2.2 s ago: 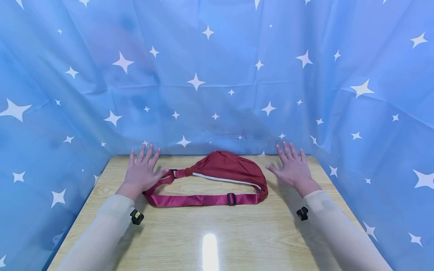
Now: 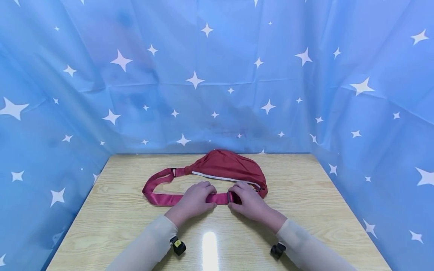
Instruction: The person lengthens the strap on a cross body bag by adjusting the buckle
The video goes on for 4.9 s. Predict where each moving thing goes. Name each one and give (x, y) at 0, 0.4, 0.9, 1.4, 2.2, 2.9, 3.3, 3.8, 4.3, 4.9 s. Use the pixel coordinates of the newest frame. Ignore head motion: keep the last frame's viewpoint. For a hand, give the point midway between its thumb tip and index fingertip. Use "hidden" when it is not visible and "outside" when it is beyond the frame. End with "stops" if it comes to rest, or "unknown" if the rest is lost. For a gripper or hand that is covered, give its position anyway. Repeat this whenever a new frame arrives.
left hand: (222, 200) (223, 198) (224, 193) (228, 190) (232, 191) (229, 192) (231, 191) (225, 194) (229, 193) (225, 194)

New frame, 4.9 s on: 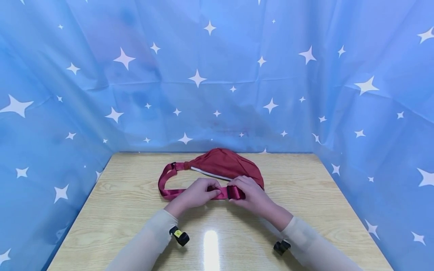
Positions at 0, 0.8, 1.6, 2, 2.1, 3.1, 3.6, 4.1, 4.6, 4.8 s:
left hand: (226, 193) (230, 193) (235, 193) (235, 194) (234, 193) (232, 193) stops
right hand: (234, 194) (232, 196) (236, 194) (236, 195) (236, 195) (236, 187) (230, 190) (238, 185) (239, 196) (241, 196)

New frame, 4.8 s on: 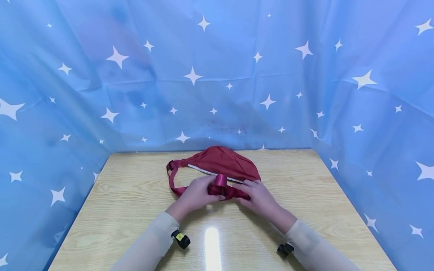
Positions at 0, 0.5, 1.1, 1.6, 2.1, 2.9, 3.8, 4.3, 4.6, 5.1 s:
left hand: (228, 192) (228, 190) (227, 189) (225, 188) (226, 187) (224, 188) (225, 189) (224, 190) (217, 190) (217, 189)
right hand: (240, 194) (239, 193) (238, 191) (245, 193) (232, 191) (239, 189) (231, 186) (225, 190) stops

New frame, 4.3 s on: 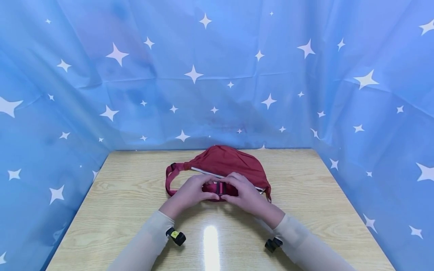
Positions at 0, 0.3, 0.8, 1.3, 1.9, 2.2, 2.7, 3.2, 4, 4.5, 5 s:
left hand: (225, 189) (217, 190) (217, 189) (220, 187) (220, 190) (219, 189) (214, 190) (219, 190) (216, 189) (214, 185) (212, 186)

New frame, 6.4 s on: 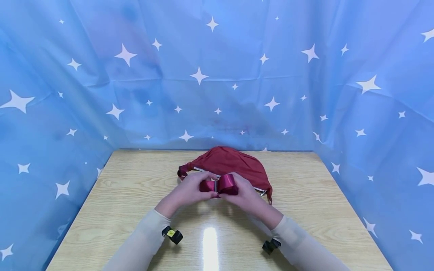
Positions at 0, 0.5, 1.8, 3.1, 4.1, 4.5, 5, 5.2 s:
left hand: (222, 188) (224, 188) (219, 188) (215, 187) (211, 186) stops
right hand: (225, 189) (226, 186) (221, 189) (219, 181) (229, 180) (242, 188) (251, 192) (255, 193)

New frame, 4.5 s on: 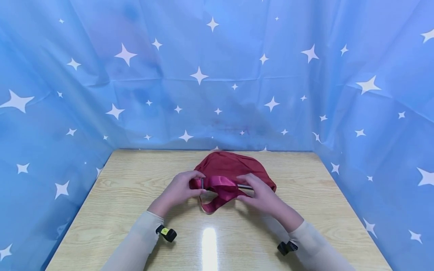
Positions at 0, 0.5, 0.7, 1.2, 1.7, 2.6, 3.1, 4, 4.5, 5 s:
right hand: (241, 188) (251, 192) (255, 193) (249, 194) (240, 192) (245, 192) (245, 193) (232, 190) (236, 192) (249, 193)

